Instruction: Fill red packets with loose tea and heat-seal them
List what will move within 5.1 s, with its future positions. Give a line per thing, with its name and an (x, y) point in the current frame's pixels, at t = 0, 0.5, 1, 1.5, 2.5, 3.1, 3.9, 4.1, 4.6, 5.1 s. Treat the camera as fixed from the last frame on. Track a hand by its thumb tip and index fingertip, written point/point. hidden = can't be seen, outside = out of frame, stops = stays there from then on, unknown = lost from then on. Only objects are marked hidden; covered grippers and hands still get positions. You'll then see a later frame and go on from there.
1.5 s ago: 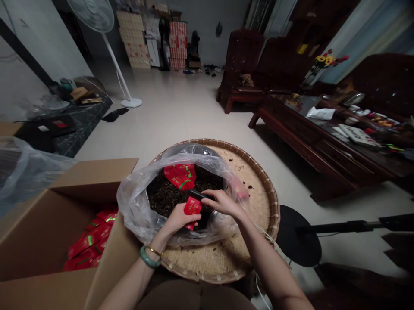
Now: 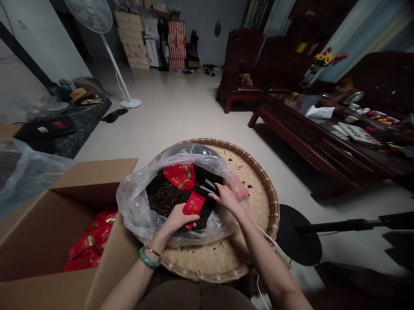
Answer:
red foil tea packet: (193, 208) (196, 212) (197, 210) (68, 207) hidden hidden hidden hidden hidden hidden
red foil tea packet: hidden hidden hidden hidden (180, 177) (195, 207) (199, 205) (197, 209) (195, 213) (189, 209)
left hand: (202, 217)/(194, 213) (204, 222)/(198, 216) (201, 216)/(201, 211) (165, 195)/(164, 180) (177, 181)/(178, 181) (194, 203)/(195, 203) (191, 208)/(194, 203) (189, 204)/(193, 202) (190, 211)/(191, 203) (187, 212)/(188, 200)
right hand: (211, 193)/(213, 186) (193, 195)/(198, 200) (199, 194)/(203, 201) (212, 183)/(203, 191) (208, 191)/(205, 180) (200, 197)/(195, 188) (196, 210)/(193, 206) (196, 211)/(190, 212) (204, 204)/(195, 216) (207, 191)/(198, 202)

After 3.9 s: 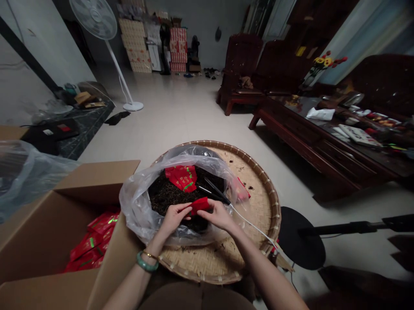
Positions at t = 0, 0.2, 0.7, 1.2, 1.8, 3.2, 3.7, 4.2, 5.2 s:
red foil tea packet: (200, 206) (198, 209) (196, 214) (191, 209) (172, 204) (180, 205) (182, 205) stops
left hand: (192, 208)/(195, 204) (190, 205)/(194, 202) (191, 211)/(192, 204) (188, 213)/(189, 201) (173, 205)/(169, 197) (183, 208)/(179, 198) (184, 209)/(181, 198) stops
right hand: (198, 211)/(194, 207) (198, 212)/(191, 212) (205, 205)/(196, 216) (208, 192)/(199, 202) (183, 211)/(182, 194) (205, 193)/(201, 190) (205, 193)/(203, 190) (203, 192)/(200, 188) (212, 185)/(203, 184)

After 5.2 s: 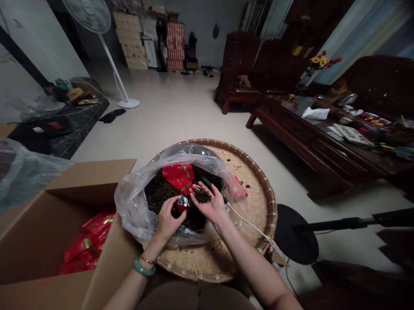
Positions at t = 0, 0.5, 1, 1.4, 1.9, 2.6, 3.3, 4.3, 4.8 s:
handful of dark loose tea: (202, 196) (197, 196) (199, 200) (200, 202) (196, 201) (194, 201) hidden hidden hidden
right hand: (209, 184)/(201, 183) (205, 181)/(196, 183) (202, 186)/(193, 190) (196, 190)/(190, 198) (188, 195)/(186, 197) (190, 197)/(189, 196) (194, 204)/(187, 204) (191, 211)/(185, 203) (191, 208)/(179, 198)

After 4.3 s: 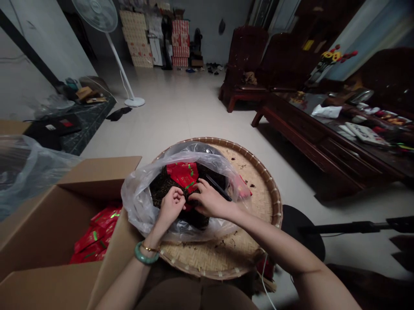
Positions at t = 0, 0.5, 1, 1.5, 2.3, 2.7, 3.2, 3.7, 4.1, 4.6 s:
red foil tea packet: (188, 205) (187, 203) (187, 204) (186, 204) (186, 203) (187, 204) (186, 204) (187, 205) (187, 204) (189, 197)
left hand: (184, 198)/(182, 195) (184, 199)/(182, 195) (183, 196)/(180, 193) (182, 196)/(179, 193) (183, 196)/(180, 193) (184, 197)/(183, 193) (183, 197)/(181, 193) (182, 197)/(181, 194) (182, 198)/(180, 194) (190, 208)/(188, 190)
right hand: (195, 209)/(189, 200) (195, 205)/(183, 195) (203, 200)/(198, 201) (199, 207)/(193, 200) (203, 195)/(199, 193) (195, 197)/(189, 193) (201, 201)/(193, 192) (193, 204)/(191, 205) (188, 200)/(186, 196) (199, 192)/(198, 195)

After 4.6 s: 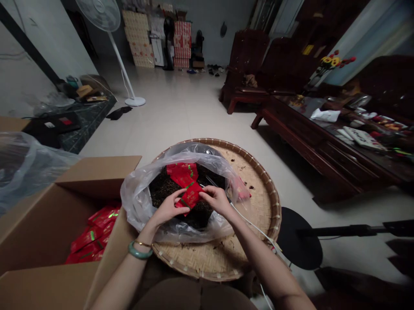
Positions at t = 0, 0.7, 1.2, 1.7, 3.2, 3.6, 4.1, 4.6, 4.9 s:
red foil tea packet: (190, 197) (197, 205) (196, 207) (196, 209) (194, 213) (193, 212) (192, 212) (196, 209) (198, 215)
left hand: (190, 209)/(188, 191) (195, 216)/(196, 211) (201, 208)/(201, 203) (200, 203)/(202, 200) (196, 216)/(203, 207) (199, 217)/(202, 207) (201, 216)/(201, 208) (204, 220)/(200, 208) (207, 225)/(203, 214)
right hand: (199, 193)/(198, 196) (201, 189)/(202, 198) (197, 199)/(198, 189) (200, 197)/(201, 198) (202, 212)/(201, 214) (202, 212)/(201, 213) (206, 205)/(204, 206) (207, 190)/(206, 194) (192, 196)/(199, 198)

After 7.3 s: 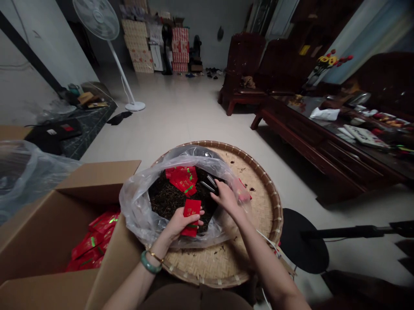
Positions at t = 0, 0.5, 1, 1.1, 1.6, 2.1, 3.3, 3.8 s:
black handheld heat sealer: (213, 188) (203, 202) (208, 196) (204, 201) (205, 201) (205, 202) (215, 192) (218, 194)
left hand: (202, 215)/(201, 209) (205, 221)/(204, 215) (205, 223)/(203, 216) (205, 222)/(203, 215) (205, 221)/(203, 214) (205, 221)/(202, 215) (203, 220)/(201, 215) (205, 225)/(202, 220)
right hand: (212, 194)/(213, 180) (202, 208)/(196, 201) (206, 203)/(202, 194) (205, 206)/(201, 198) (204, 204)/(201, 198) (205, 204)/(202, 199) (212, 191)/(211, 185) (201, 192)/(202, 199)

